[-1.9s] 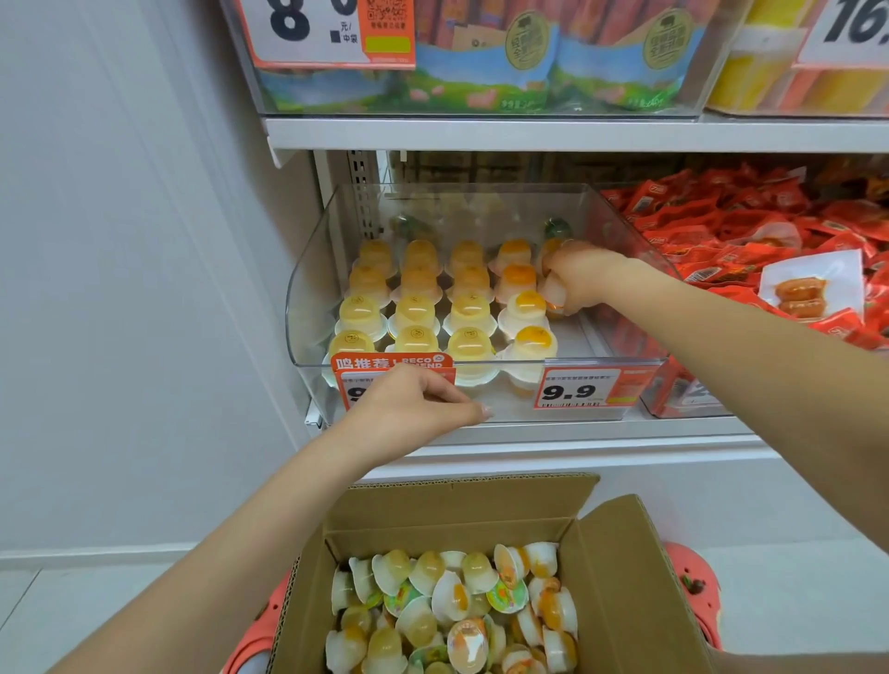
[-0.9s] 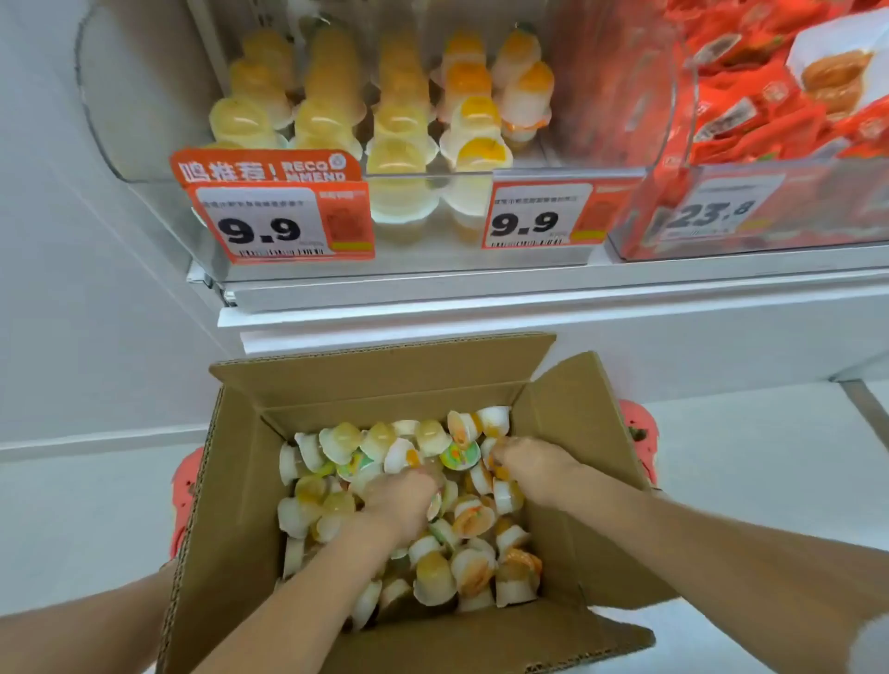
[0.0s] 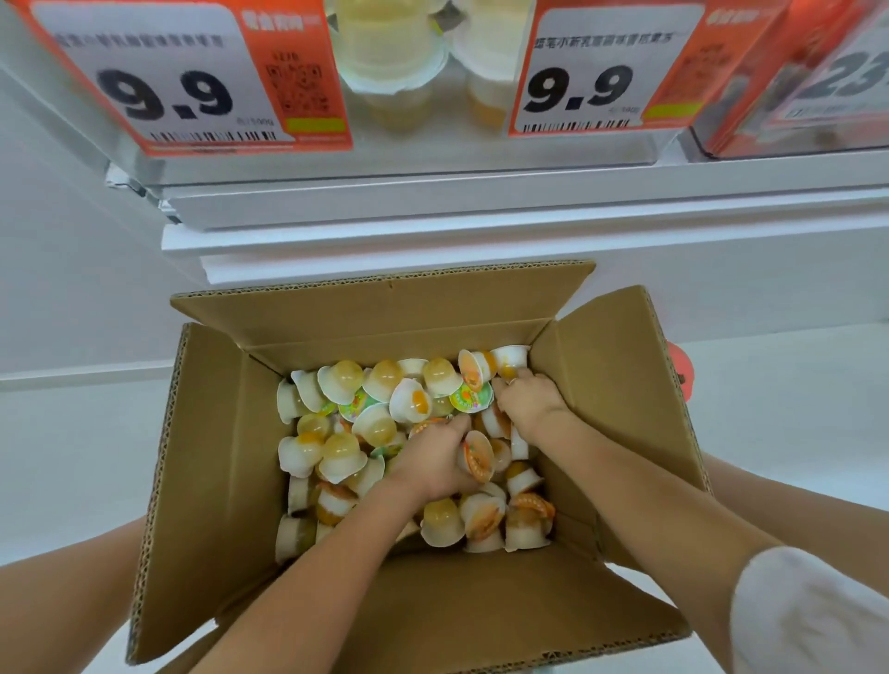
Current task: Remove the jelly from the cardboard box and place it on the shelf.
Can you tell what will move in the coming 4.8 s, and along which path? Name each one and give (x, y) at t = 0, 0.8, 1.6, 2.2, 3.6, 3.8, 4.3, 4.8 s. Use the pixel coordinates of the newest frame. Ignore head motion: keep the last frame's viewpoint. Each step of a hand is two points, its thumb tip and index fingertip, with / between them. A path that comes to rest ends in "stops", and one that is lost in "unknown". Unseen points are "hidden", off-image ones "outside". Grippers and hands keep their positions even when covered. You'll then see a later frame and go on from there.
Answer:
orange and white jelly cup: (476, 456) (436, 199) (476, 63) hidden hidden hidden hidden hidden
orange and white jelly cup: hidden (586, 138) outside outside outside stops
left hand: (480, 482)/(468, 441) (516, 303)/(513, 173) (602, 149)/outside (379, 192)/(390, 143) (389, 375)/(416, 368) (409, 435)/(426, 426) (414, 443)/(421, 404) (447, 462)/(434, 415)
right hand: (516, 404)/(502, 378) (691, 96)/(578, 38) outside outside (570, 383)/(530, 353) (535, 435)/(493, 404) (519, 449)/(503, 398) (493, 458)/(511, 405)

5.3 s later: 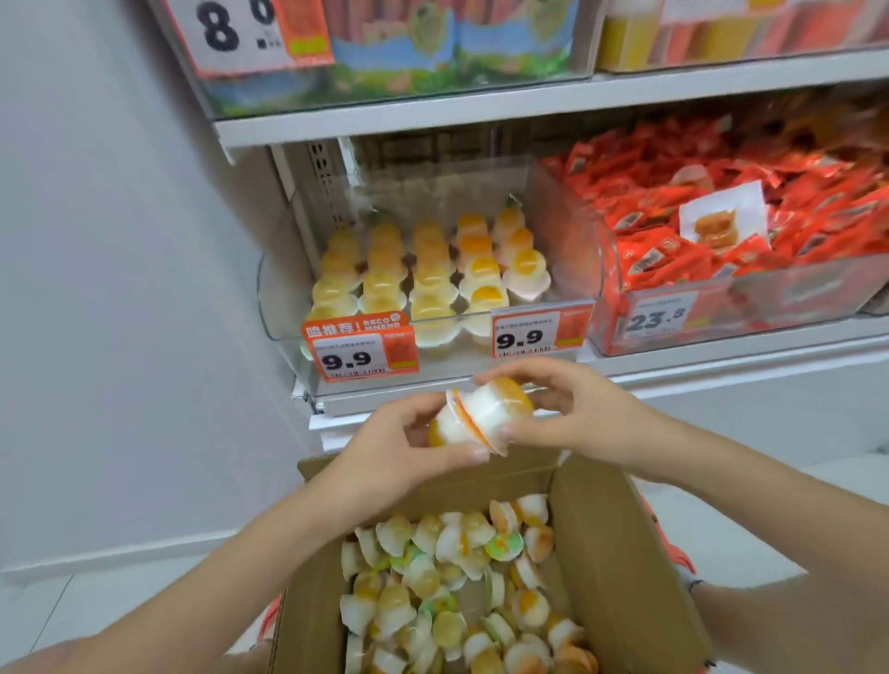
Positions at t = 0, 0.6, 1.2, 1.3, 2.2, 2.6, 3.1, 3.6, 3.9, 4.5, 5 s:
orange and white jelly cup: (456, 425) (453, 439) (472, 360) (487, 258) hidden hidden hidden hidden hidden hidden hidden
orange and white jelly cup: (497, 407) (480, 394) (519, 340) (532, 234) (538, 294) stops
yellow jelly cup with green lid: hidden hidden hidden hidden hidden hidden hidden (401, 596) (394, 605) (408, 606) (434, 463)
yellow jelly cup with green lid: hidden hidden hidden hidden hidden hidden hidden hidden hidden (485, 605) (456, 440)
left hand: (490, 454)/(489, 410) (474, 415)/(503, 405) (467, 350)/(496, 378) (442, 350)/(441, 363) (400, 367)/(394, 356) (410, 399)/(406, 376) (384, 620)/(408, 591) (405, 608)/(408, 579) (390, 590)/(398, 603) (401, 587)/(421, 590) (441, 414)/(469, 427)
right hand: (492, 432)/(475, 384) (471, 441)/(450, 378) (497, 391)/(473, 330) (503, 275)/(497, 223) (533, 309)/(519, 298) (527, 321)/(507, 300) (540, 624)/(512, 603) (499, 670)/(512, 647) (489, 629)/(499, 594) (480, 598)/(503, 597) (431, 451)/(433, 419)

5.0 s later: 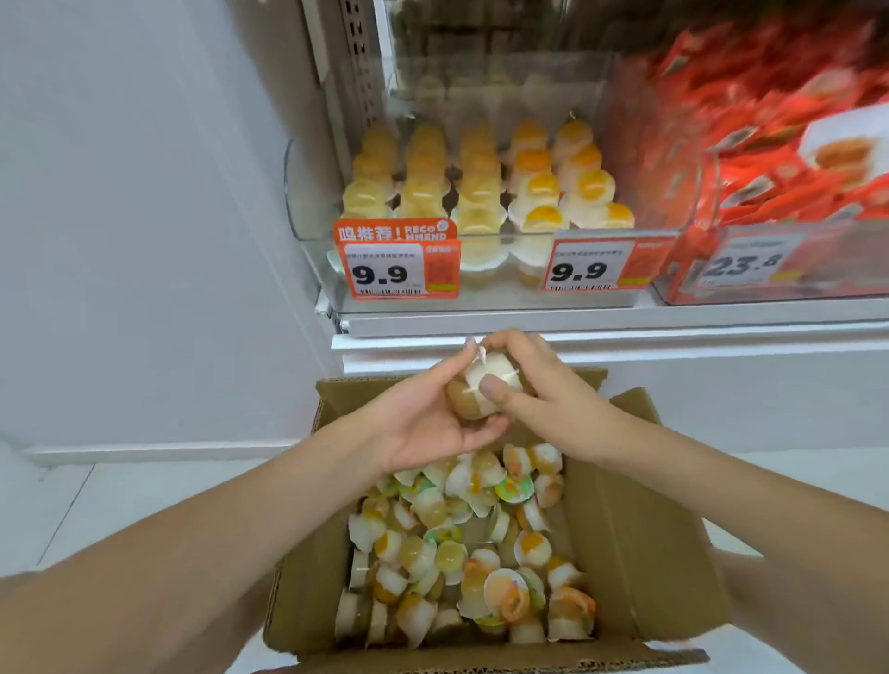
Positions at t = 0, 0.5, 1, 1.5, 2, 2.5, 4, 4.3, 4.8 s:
yellow jelly cup with green lid: (467, 397) (486, 288) hidden hidden hidden hidden hidden hidden hidden
yellow jelly cup with green lid: (496, 375) (545, 254) (413, 106) (396, 134) stops
yellow jelly cup with green lid: hidden hidden hidden hidden hidden hidden (476, 349) (464, 331) hidden
yellow jelly cup with green lid: hidden hidden hidden hidden (452, 510) (491, 517) (529, 325) (514, 292) (388, 116)
left hand: (480, 345)/(508, 363) (523, 242)/(542, 256) (426, 275)/(413, 281) (399, 296)/(388, 292) (398, 455)/(402, 449) (408, 551)/(427, 534) (518, 341)/(524, 338) (469, 278)/(512, 307) (355, 326)/(339, 310)
right hand: (467, 384)/(471, 350) (509, 299)/(491, 233) (387, 137)/(400, 81) (391, 172)/(380, 113) (493, 400)/(485, 396) (520, 521)/(486, 487) (502, 359)/(485, 289) (474, 357)/(464, 271) (372, 158)/(397, 86)

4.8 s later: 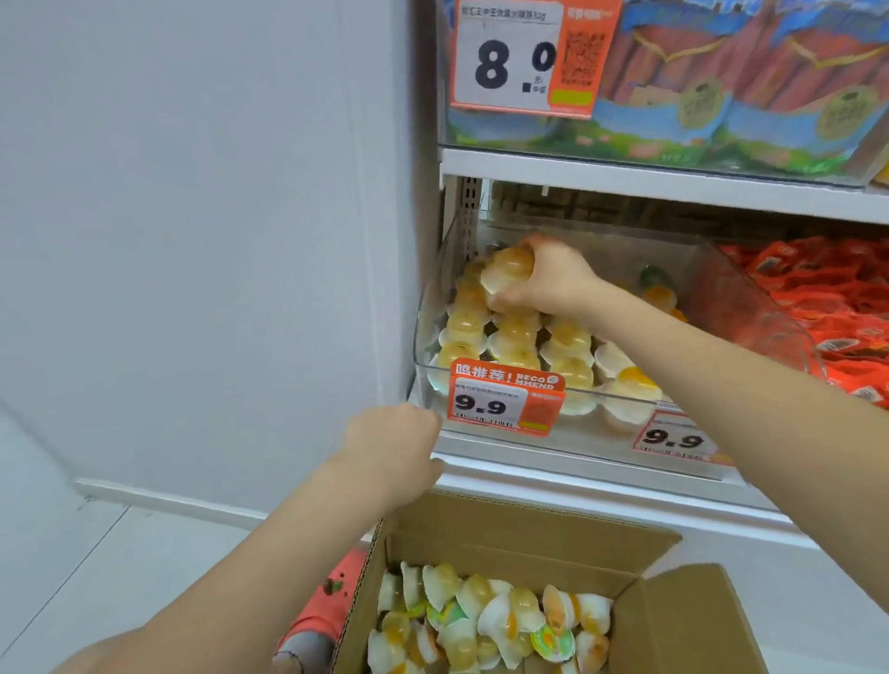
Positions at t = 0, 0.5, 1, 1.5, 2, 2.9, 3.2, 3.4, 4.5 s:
yellow jelly cup with green lid: (508, 270) (498, 294) (506, 301) stops
yellow jelly cup with green lid: hidden hidden hidden hidden outside (583, 542) (605, 514) (597, 510) (586, 536)
yellow jelly cup with green lid: hidden hidden hidden hidden outside (612, 516) (641, 494) (632, 487) (622, 501)
left hand: (445, 449)/(428, 426) (450, 459)/(434, 438) (437, 647)/(440, 632) outside outside (625, 609)/(602, 512) (643, 511)/(625, 467) (633, 495)/(620, 473) (623, 517)/(627, 518)
right hand: (485, 299)/(514, 242) (484, 321)/(504, 265) (574, 613)/(572, 602) outside outside (613, 581)/(616, 509) (650, 540)/(630, 476) (642, 531)/(615, 471) (618, 586)/(594, 476)

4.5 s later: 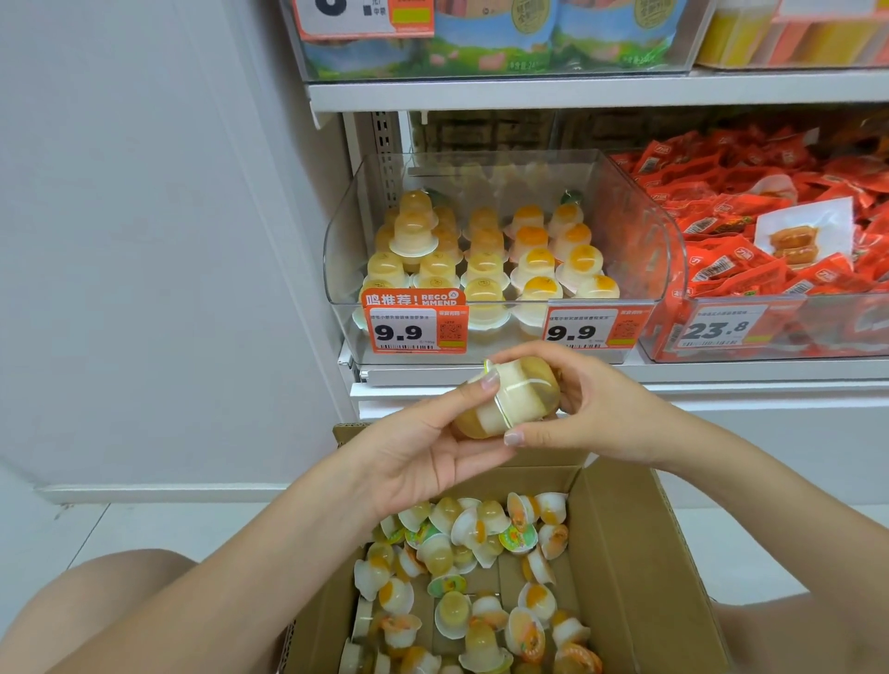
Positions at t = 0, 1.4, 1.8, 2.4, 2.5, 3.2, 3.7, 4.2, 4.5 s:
yellow jelly cup with green lid: (528, 391) (401, 258) stops
left hand: (500, 387)/(518, 395) (369, 362)/(372, 344) (368, 362)/(371, 349) (412, 521)/(421, 519) (405, 545)/(417, 542) (377, 574)/(384, 553) (408, 561)/(414, 566) (419, 485)/(426, 515) (428, 496)/(420, 508)
right hand: (501, 442)/(486, 366) (402, 293)/(382, 244) (409, 285)/(378, 231) (509, 554)/(488, 523) (504, 588)/(487, 559) (424, 575)/(448, 582) (486, 562)/(476, 589) (496, 562)/(485, 590) (492, 555)/(485, 575)

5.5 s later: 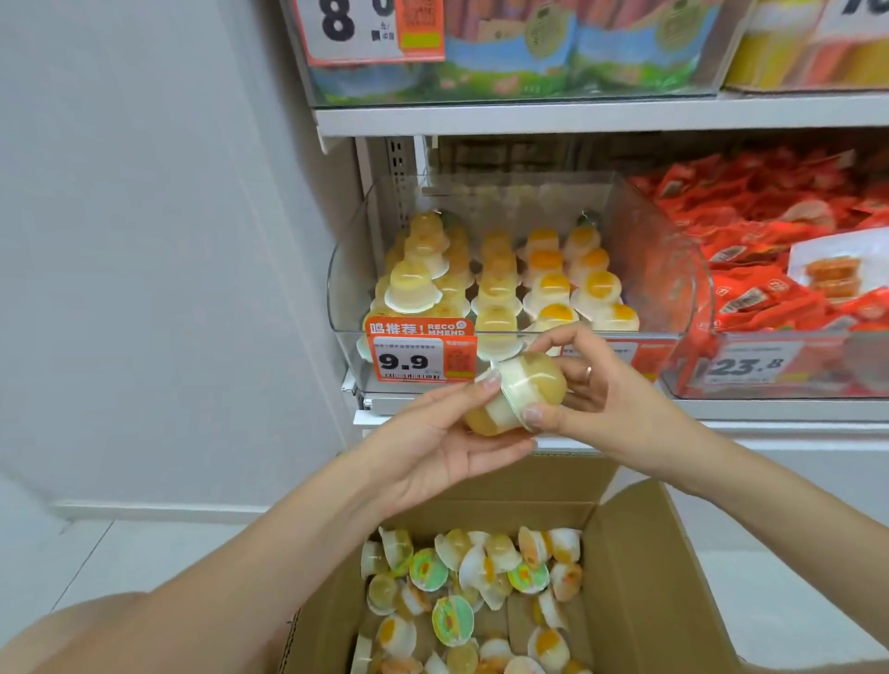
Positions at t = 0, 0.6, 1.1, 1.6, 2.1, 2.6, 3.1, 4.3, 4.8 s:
yellow jelly cup with green lid: (533, 384) (532, 400) (541, 318) (479, 215) (476, 235) stops
yellow jelly cup with green lid: (492, 407) (484, 425) (490, 331) hidden hidden hidden hidden hidden hidden
yellow jelly cup with green lid: (453, 620) (453, 620) (453, 620) (453, 620) (453, 620) (453, 620) (454, 616) (456, 520) (496, 427)
yellow jelly cup with green lid: (528, 577) (528, 577) (528, 577) (528, 577) (528, 577) (528, 577) (519, 576) (522, 492) (526, 395)
left hand: (501, 383)/(531, 386) (516, 387)/(536, 396) (475, 337)/(486, 378) (434, 348)/(416, 352) (436, 352)/(417, 361) (399, 577)/(397, 568) (470, 649)/(442, 635) (478, 563)/(476, 493) (562, 452)/(512, 347)
right hand: (524, 414)/(527, 357) (507, 442)/(488, 371) (500, 348)/(502, 305) (465, 245)/(479, 198) (465, 238)/(467, 193) (532, 595)/(526, 584) (551, 602)/(520, 560) (511, 493)/(514, 469) (519, 422)/(513, 360)

